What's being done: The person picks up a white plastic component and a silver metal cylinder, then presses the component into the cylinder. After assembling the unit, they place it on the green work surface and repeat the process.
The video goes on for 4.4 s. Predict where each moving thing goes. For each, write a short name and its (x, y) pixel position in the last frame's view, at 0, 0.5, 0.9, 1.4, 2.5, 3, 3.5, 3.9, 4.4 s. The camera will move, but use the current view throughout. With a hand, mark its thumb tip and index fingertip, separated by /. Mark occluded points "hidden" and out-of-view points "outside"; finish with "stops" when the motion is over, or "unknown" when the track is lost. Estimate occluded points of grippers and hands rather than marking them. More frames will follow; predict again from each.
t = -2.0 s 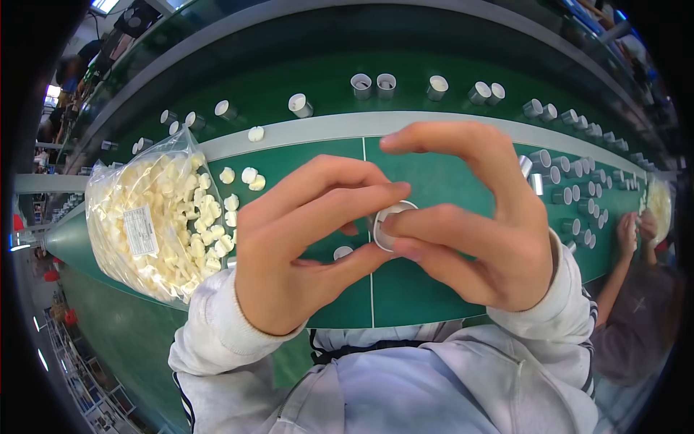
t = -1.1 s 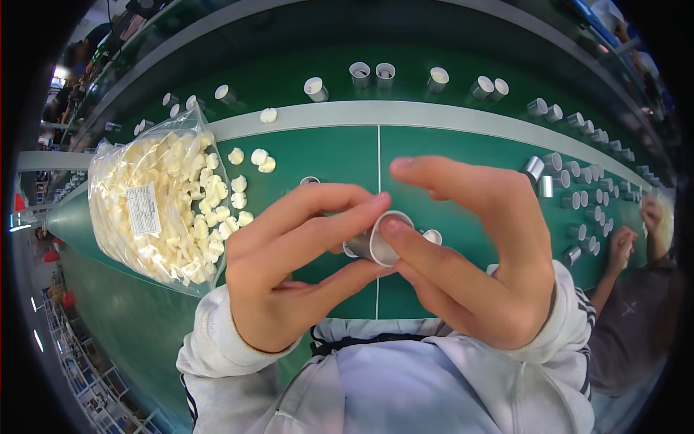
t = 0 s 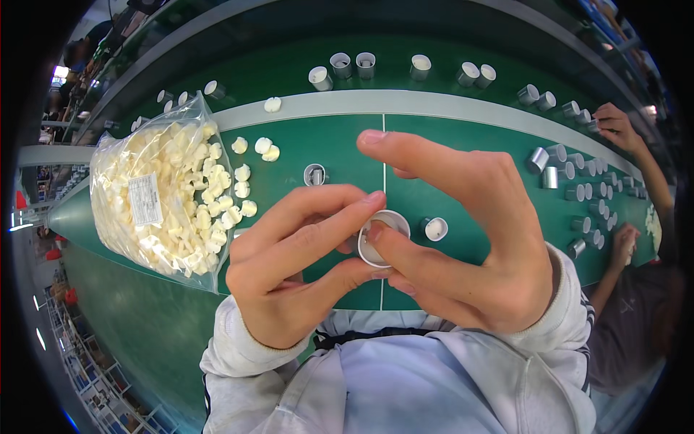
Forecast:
silver metal cylinder: (382, 239) (377, 246) (361, 251) (273, 51) (230, 65) stops
silver metal cylinder: (340, 65) (340, 65) (340, 65) (340, 65) (241, 101) (333, 256) (340, 260) (315, 280) (286, 192)
silver metal cylinder: (365, 64) (365, 64) (365, 64) (365, 64) (326, 85) (347, 122) (374, 175) (389, 177) (389, 177)
white plastic insert: (272, 104) (272, 104) (272, 104) (272, 104) (272, 104) (272, 104) (272, 104) (293, 113) (325, 128)
left hand: (375, 264)/(377, 197) (373, 268)/(373, 210) (366, 276)/(361, 208) (281, 71)/(281, 34) (264, 105)/(266, 86) (347, 268)/(334, 235) (351, 267)/(341, 248) (333, 286)/(308, 262) (310, 212)/(284, 182)
right hand: (407, 260)/(391, 237) (411, 257)/(378, 236) (401, 260)/(374, 231) (494, 200)/(473, 151) (313, 81)/(329, 60) (324, 75)/(314, 36) (387, 196)/(365, 164) (277, 116)/(272, 110) (358, 110)/(342, 105)

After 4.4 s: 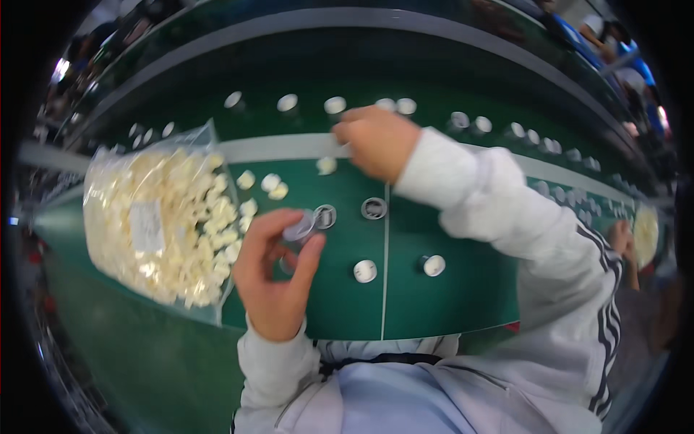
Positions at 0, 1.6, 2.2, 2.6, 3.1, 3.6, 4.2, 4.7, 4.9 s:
silver metal cylinder: (299, 226) (408, 168) (407, 114) (409, 120) (404, 120) (411, 105) (452, 148) (500, 187) (512, 189)
silver metal cylinder: (459, 123) (459, 123) (459, 123) (430, 110) (428, 109) (448, 84) (525, 109) (573, 139) (583, 137)
white plastic insert: (326, 165) (472, 141) (442, 111) (429, 117) (425, 115) (444, 96) (507, 129) (529, 137) (539, 140)
left hand: (314, 243)/(291, 215) (451, 167)/(449, 167) (422, 130)/(412, 110) (421, 134)/(413, 114) (421, 134)/(411, 114) (438, 121)/(426, 97) (473, 155)/(478, 125) (516, 190)/(533, 161) (524, 184)/(544, 160)
right hand: (353, 146)/(338, 141) (473, 171)/(490, 147) (447, 128)/(448, 113) (432, 131)/(434, 116) (432, 129)/(432, 119) (457, 117)/(462, 105) (511, 174)/(511, 143) (532, 207)/(539, 168) (537, 200)/(549, 161)

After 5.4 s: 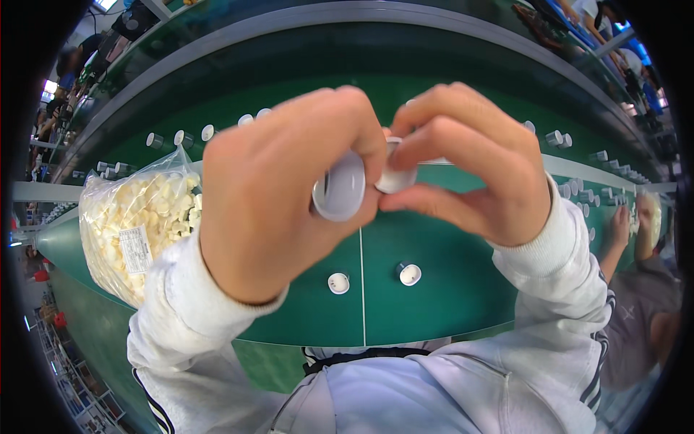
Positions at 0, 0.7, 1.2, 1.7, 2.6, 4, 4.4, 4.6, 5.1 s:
silver metal cylinder: (338, 186) (304, 77) (203, 239) (220, 259) (392, 168) (424, 107) (417, 106) (412, 105) (423, 103)
silver metal cylinder: (395, 166) (330, 80) (293, 87) stops
white plastic insert: (395, 168) (329, 75) (291, 83) stops
white plastic insert: (201, 204) (201, 204) (201, 204) (260, 195) (476, 179) (439, 111) (433, 117) (427, 115) (414, 111)
left hand: (357, 187)/(345, 172) (314, 95)/(301, 83) (232, 246)/(229, 210) (240, 252)/(229, 239) (442, 184)/(411, 176) (430, 129)/(423, 103) (427, 129)/(417, 105) (422, 128)/(412, 104) (423, 121)/(418, 96)
right hand: (404, 203)/(409, 161) (488, 158)/(481, 129) (362, 233)/(357, 229) (260, 211)/(246, 196) (458, 195)/(481, 166) (442, 126)/(443, 115) (436, 128)/(435, 116) (433, 126)/(431, 115) (434, 121)/(437, 110)

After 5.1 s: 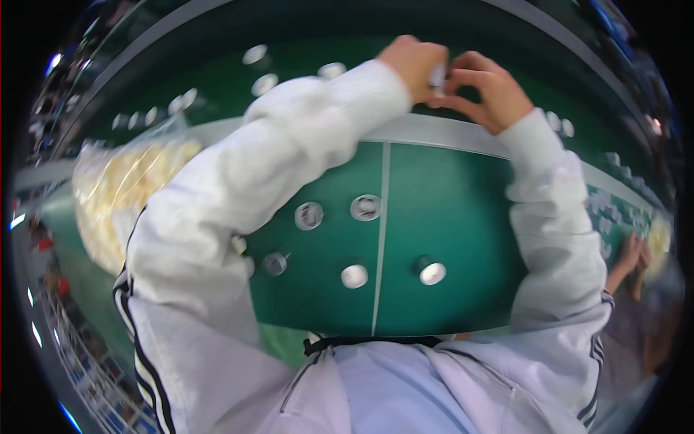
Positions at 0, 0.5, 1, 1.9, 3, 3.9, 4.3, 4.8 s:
silver metal cylinder: (437, 78) (244, 163) (374, 167) (468, 85) (456, 55) (242, 219) (278, 288) (384, 321)
white plastic insert: (410, 103) (349, 131) stops
white plastic insert: hidden (246, 171) (469, 212) (490, 99) (479, 92) (438, 145) stops
white plastic insert: hidden hidden hidden hidden hidden (260, 208) (330, 286) (396, 329)
left hand: (436, 99)/(431, 70) (253, 169)/(244, 149) (427, 203)/(392, 183) (473, 113)/(468, 81) (464, 80)/(452, 47) (268, 215)/(263, 207) (339, 293)/(320, 265) (425, 318)/(394, 282)
right hand: (448, 100)/(452, 87) (422, 154)/(421, 139) (427, 221)/(437, 198) (484, 107)/(487, 95) (487, 94)/(485, 80) (336, 243)/(325, 234) (367, 322)/(338, 313) (413, 339)/(416, 344)

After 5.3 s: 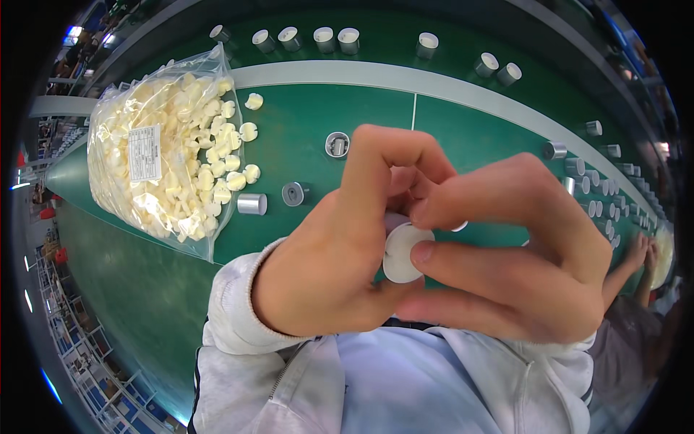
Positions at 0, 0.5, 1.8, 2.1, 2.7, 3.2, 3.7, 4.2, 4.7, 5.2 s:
silver metal cylinder: (401, 245) (395, 238) (398, 266) (399, 252) (395, 254) (398, 268) (416, 268) (437, 267) (413, 253) (475, 247)
white plastic insert: (407, 253) (398, 253) (401, 266) (403, 252) (395, 255) (400, 273) (424, 272) (451, 271) (428, 262) (480, 257)
left hand: (434, 263)/(431, 165) (424, 264)/(413, 158) (458, 340)/(445, 102) (411, 396)/(438, 118) (429, 386)/(425, 123) (455, 308)/(451, 150) (401, 244)/(375, 136) (446, 386)/(434, 59) (546, 257)/(333, 49) (404, 253)/(182, 77)
right hand: (425, 293)/(420, 252) (432, 272)/(418, 234) (428, 276)/(414, 274) (428, 278)/(416, 265) (419, 279)/(408, 247) (435, 286)/(431, 265) (370, 293)/(382, 224) (461, 261)/(469, 245) (442, 275)/(447, 223) (435, 274)/(474, 205)

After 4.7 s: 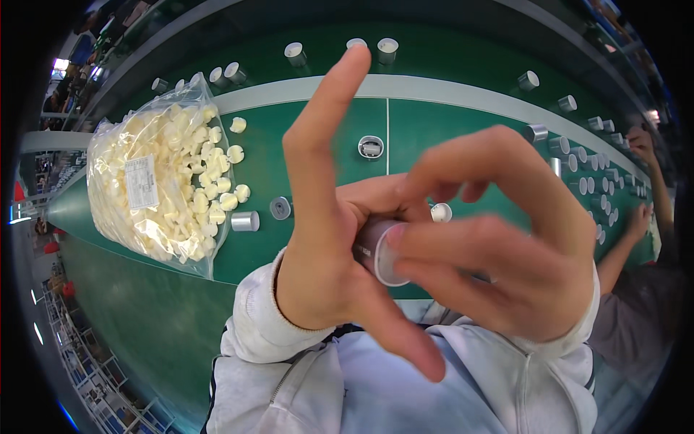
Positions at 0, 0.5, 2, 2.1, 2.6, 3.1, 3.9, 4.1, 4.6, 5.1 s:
silver metal cylinder: (384, 251) (450, 239) (478, 162) (472, 172) (462, 174) (462, 174) (460, 179) (460, 178) (460, 180) (456, 172)
white plastic insert: (394, 256) (453, 247) (439, 189) (437, 192) (475, 186) (484, 181) (461, 181) (461, 181) (458, 182) (447, 175)
left hand: (503, 241)/(294, 75) (359, 249)/(166, 125) (416, 203)/(440, 132) (425, 204)/(429, 132) (469, 188)/(458, 132) (437, 195)/(458, 141) (447, 194)/(460, 158) (447, 192)/(461, 159) (445, 194)/(458, 160) (439, 190)/(451, 164)
right hand: (420, 268)/(407, 219) (415, 269)/(436, 200) (478, 182)/(483, 149) (472, 191)/(472, 158) (480, 207)/(483, 181) (484, 201)/(493, 181) (462, 201)/(468, 182) (464, 199)/(468, 179) (463, 205)/(464, 184) (450, 192)/(462, 180)

